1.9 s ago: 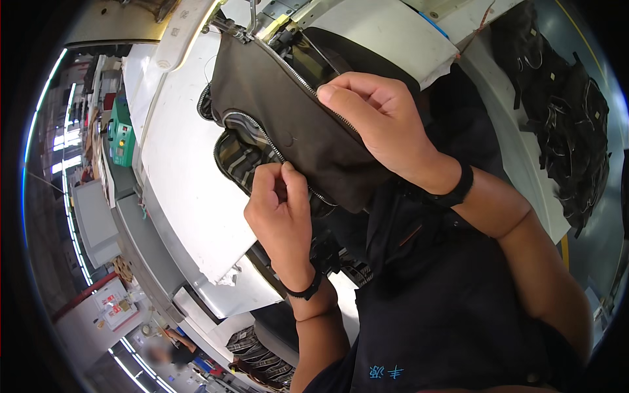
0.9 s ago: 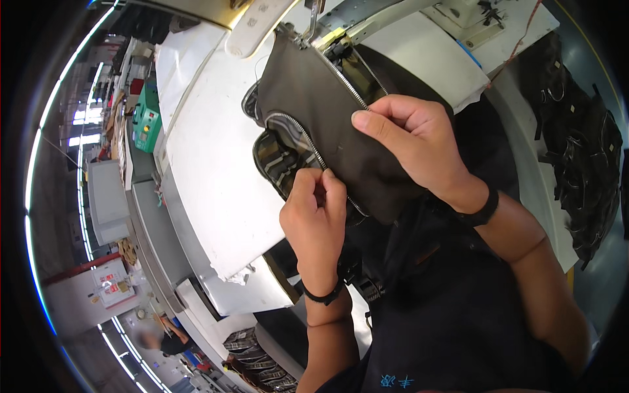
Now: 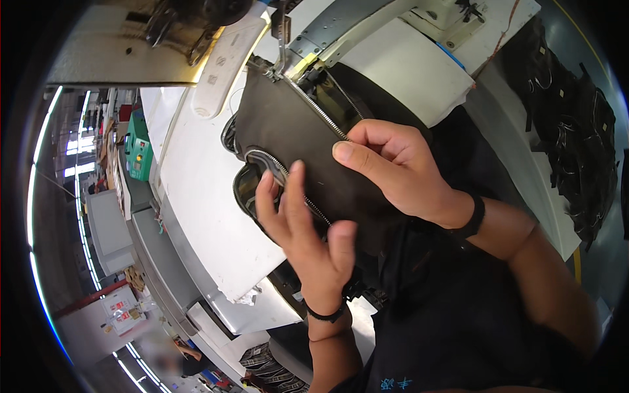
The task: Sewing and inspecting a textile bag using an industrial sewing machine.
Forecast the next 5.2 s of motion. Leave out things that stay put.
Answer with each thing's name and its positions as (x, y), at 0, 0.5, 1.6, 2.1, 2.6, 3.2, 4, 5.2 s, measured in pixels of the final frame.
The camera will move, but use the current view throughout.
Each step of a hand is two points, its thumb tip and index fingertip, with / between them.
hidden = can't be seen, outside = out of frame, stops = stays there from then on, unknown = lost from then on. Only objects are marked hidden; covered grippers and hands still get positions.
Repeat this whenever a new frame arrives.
dark olive zippered bag with plaid lining: (310, 147) (308, 154) (296, 144) (288, 134) (287, 131) (285, 128) (305, 130) (308, 149)
left hand: (361, 209)/(296, 165) (300, 220)/(280, 194) (279, 185)/(272, 167) (257, 157)/(254, 140) (252, 150)/(251, 133) (251, 144)/(251, 129) (326, 165)/(303, 142) (356, 162)/(357, 162)
right hand: (340, 151)/(349, 168) (340, 150)/(352, 167) (313, 111)/(332, 135) (291, 90)/(299, 110) (299, 98)/(295, 107) (302, 108)/(335, 115) (341, 163)/(356, 140) (329, 140)/(340, 135)

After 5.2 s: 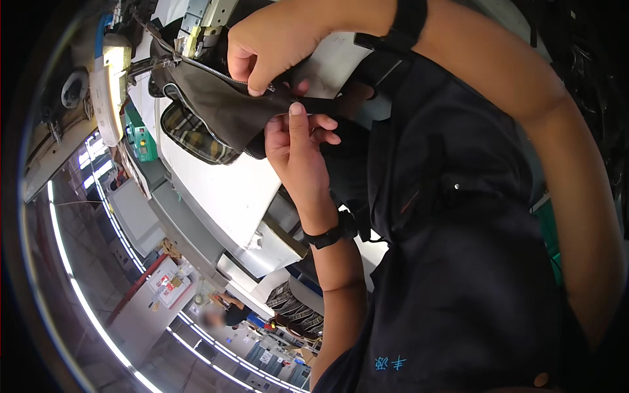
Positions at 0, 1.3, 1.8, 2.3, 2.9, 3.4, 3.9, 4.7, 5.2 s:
dark olive zippered bag with plaid lining: (234, 106) (256, 88) (256, 95) (256, 97) (261, 88) (257, 89) (255, 87) (243, 97) (250, 94)
left hand: (284, 104)/(295, 100) (247, 98)/(248, 88) (243, 93)/(248, 73) (244, 82)/(244, 77) (243, 83)/(247, 66) (241, 80)/(246, 72) (244, 77)/(249, 66) (236, 86)/(241, 72) (236, 84)/(231, 67)
right hand: (254, 90)/(269, 79) (284, 82)/(312, 77) (268, 111)/(298, 106) (278, 108)/(296, 97) (283, 96)/(299, 90) (277, 98)/(296, 86) (282, 98)/(294, 86) (265, 88)/(260, 57) (257, 92)/(263, 77)

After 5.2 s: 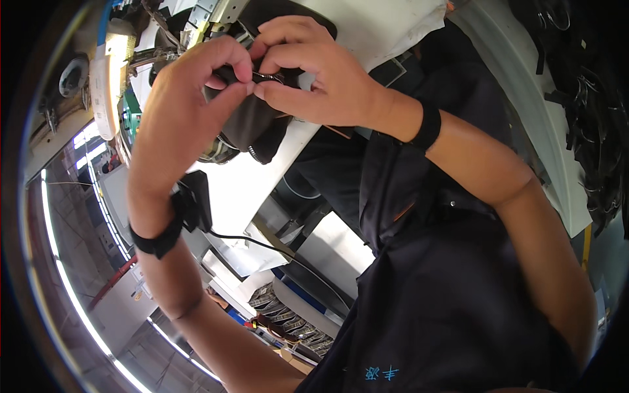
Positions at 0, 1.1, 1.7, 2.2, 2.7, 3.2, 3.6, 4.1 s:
dark olive zippered bag with plaid lining: (255, 98) (220, 94) (208, 97) (199, 92) (197, 93) (192, 83) (191, 75) (188, 75)
left hand: (242, 87)/(238, 69) (253, 142)/(246, 133) (283, 151)/(242, 114) (270, 139)/(240, 98) (274, 139)/(246, 98) (251, 113)/(228, 80) (237, 96)/(215, 70) (219, 89)/(205, 66)
right hand: (262, 97)/(269, 82) (265, 111)/(279, 100) (264, 109)/(274, 100) (255, 116)/(265, 104) (258, 117)/(270, 111) (237, 93)/(248, 91) (225, 78)/(237, 77) (216, 63)/(235, 65)

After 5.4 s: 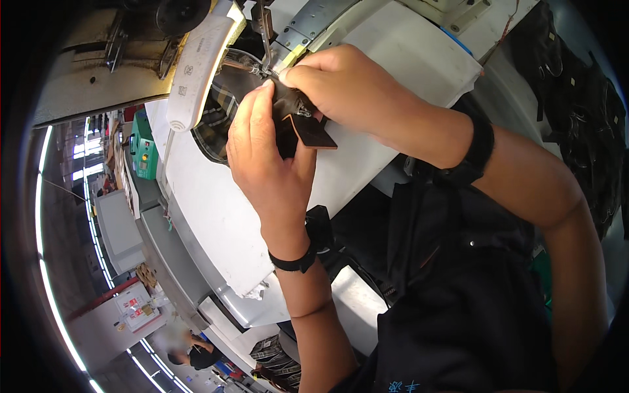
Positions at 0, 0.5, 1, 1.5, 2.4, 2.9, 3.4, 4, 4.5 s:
dark olive zippered bag with plaid lining: (275, 98) (280, 102) (285, 102) (276, 103) (282, 106) (283, 105) (283, 96) (302, 103) (297, 91)
left hand: (310, 119)/(272, 84) (305, 116)/(272, 90) (306, 115)/(280, 93) (301, 109)/(278, 89) (298, 105)/(273, 90) (294, 102)/(267, 92) (291, 103)/(268, 94) (244, 136)/(253, 134) (289, 107)/(337, 116)
right hand: (293, 83)/(310, 109) (314, 98)/(304, 90) (317, 99)/(310, 91) (314, 90)/(308, 83) (327, 92)/(315, 77) (322, 92)/(313, 77) (328, 98)/(311, 73) (319, 73)/(328, 70) (318, 61)/(324, 59)

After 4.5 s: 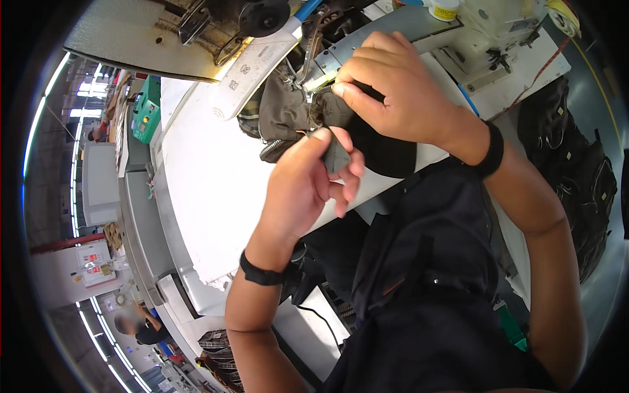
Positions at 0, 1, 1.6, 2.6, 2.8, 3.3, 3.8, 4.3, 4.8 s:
dark olive zippered bag with plaid lining: (319, 110) (334, 113) (330, 114) (331, 109) (331, 107) (331, 107) (330, 97) (336, 106) (332, 108)
left hand: (308, 122)/(347, 142) (314, 132)/(298, 106) (307, 127)/(301, 102) (318, 121)/(302, 96) (321, 118)/(304, 96) (313, 116)/(303, 96) (336, 150)/(339, 129) (301, 97)/(302, 95) (258, 107)/(263, 106)
right hand: (345, 90)/(351, 89) (334, 83)/(345, 77) (328, 78)/(356, 73) (327, 65)/(331, 66) (326, 59)/(312, 66) (358, 84)/(375, 75) (325, 53)/(345, 51) stops

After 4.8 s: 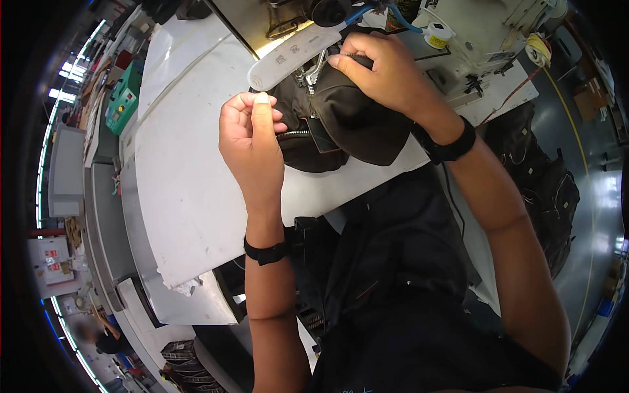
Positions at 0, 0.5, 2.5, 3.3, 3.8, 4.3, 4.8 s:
left hand: (263, 98)/(266, 98) (307, 95)/(306, 92) (313, 122)/(309, 99) (307, 125)/(311, 98) (308, 119)/(311, 94) (307, 122)/(312, 95) (308, 116)/(313, 98)
right hand: (334, 60)/(347, 59) (332, 64)/(349, 63) (330, 54)/(338, 54) (330, 55)/(338, 55) (330, 53)/(339, 55) (335, 51)/(337, 48) (341, 54)/(360, 57)

